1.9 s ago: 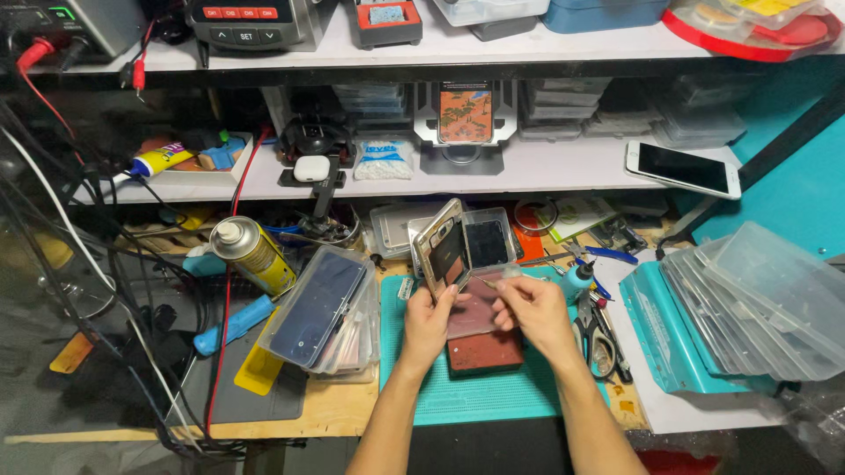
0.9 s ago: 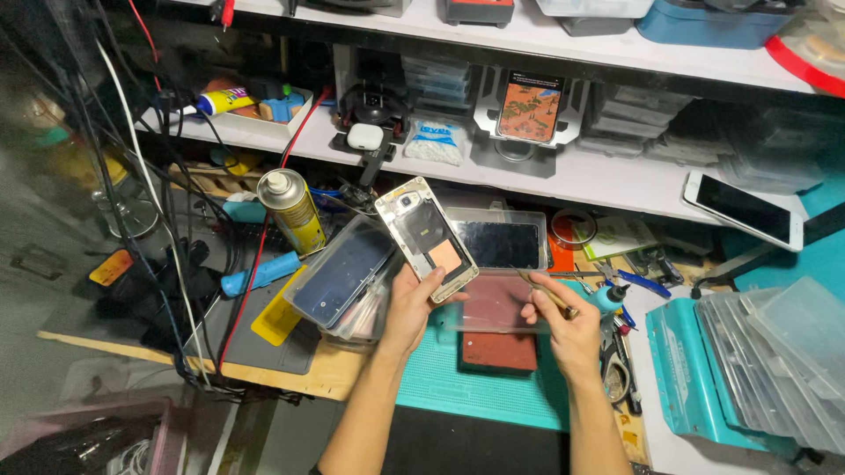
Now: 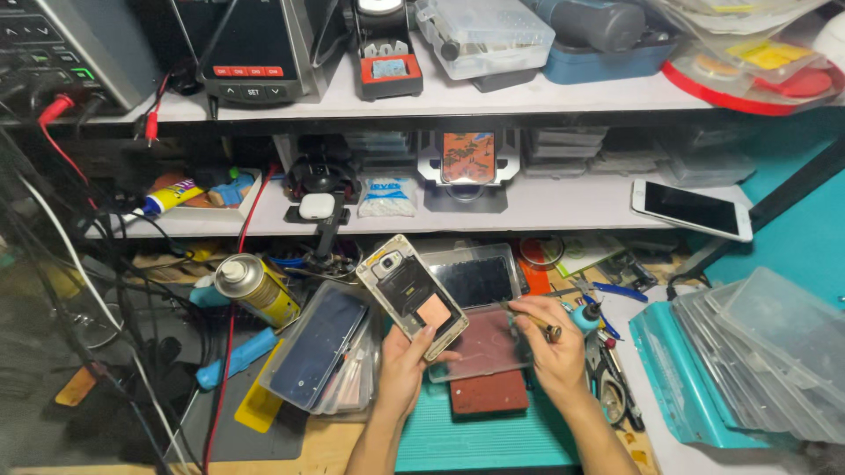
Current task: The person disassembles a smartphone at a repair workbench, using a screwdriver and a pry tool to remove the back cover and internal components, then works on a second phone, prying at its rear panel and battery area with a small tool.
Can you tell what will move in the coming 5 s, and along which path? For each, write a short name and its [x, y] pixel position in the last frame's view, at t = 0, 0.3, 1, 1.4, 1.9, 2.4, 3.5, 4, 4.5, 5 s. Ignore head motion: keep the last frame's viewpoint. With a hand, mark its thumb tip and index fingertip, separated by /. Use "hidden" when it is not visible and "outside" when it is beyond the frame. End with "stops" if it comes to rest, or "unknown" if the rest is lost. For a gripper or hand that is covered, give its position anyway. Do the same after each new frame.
gold smartphone with back cover removed: [412, 296] [418, 291] [432, 280] [445, 279] [427, 282] [420, 285] [419, 285] [445, 287] [441, 288] [437, 285]
small gold precision screwdriver: [536, 321] [500, 312] [487, 323] [486, 323] [492, 324] [489, 333] [507, 333] [496, 332] stops
left hand: [428, 327]/[434, 312] [434, 322]/[437, 312] [449, 316]/[450, 310] [458, 318]/[459, 314] [439, 317]/[441, 305] [437, 312]/[440, 297] [439, 315]/[440, 309] [451, 326]/[452, 327] [449, 324]/[452, 332] [446, 320]/[449, 324]
right hand: [522, 319]/[516, 306] [495, 312]/[486, 303] [484, 323]/[481, 311] [482, 329]/[488, 317] [486, 338]/[490, 328] [489, 336]/[484, 325] [497, 329]/[495, 316] [487, 323]/[482, 328] [488, 324]/[482, 322] [487, 329]/[484, 314]

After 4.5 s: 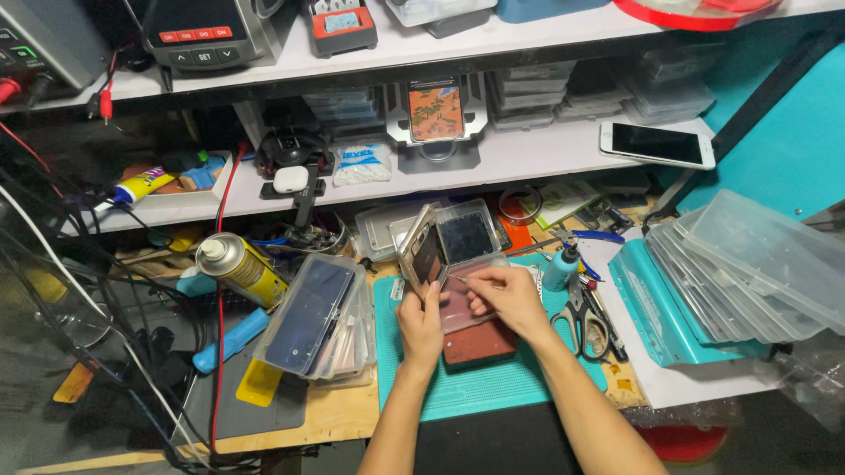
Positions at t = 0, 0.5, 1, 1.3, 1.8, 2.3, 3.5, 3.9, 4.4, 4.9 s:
small gold precision screwdriver: [475, 286] [481, 285] [481, 289] [482, 287] [487, 289] [496, 283] [487, 283] [481, 286] [491, 285] [484, 287]

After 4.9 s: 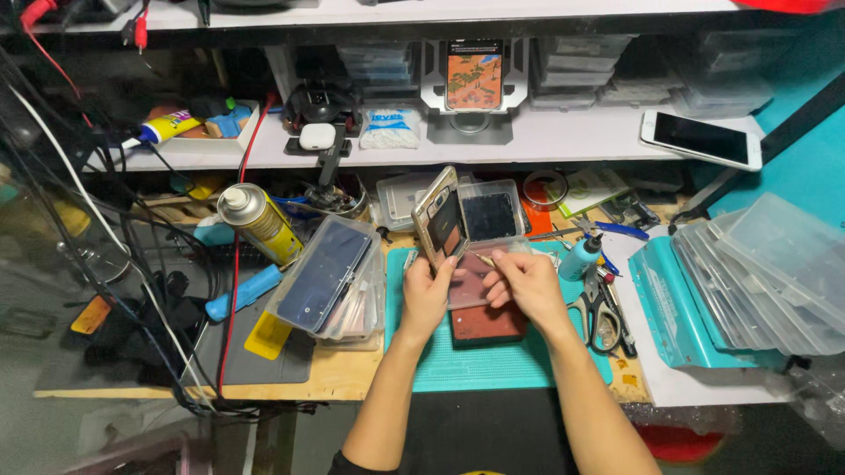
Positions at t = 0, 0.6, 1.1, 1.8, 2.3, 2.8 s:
gold smartphone with back cover removed: [441, 218] [450, 218] [452, 217] [421, 214] [409, 221] [432, 219]
small gold precision screwdriver: [499, 269] [505, 268] [507, 265] [526, 262] [516, 262] [504, 254]
left hand: [453, 258]/[453, 261] [458, 256]/[459, 259] [459, 256]/[460, 241] [438, 248]/[441, 246] [429, 248]/[432, 233] [453, 251]/[456, 243]
right hand: [495, 257]/[486, 273] [499, 256]/[491, 265] [501, 261]/[497, 254] [519, 259]/[509, 255] [513, 254]/[504, 237] [496, 256]/[490, 241]

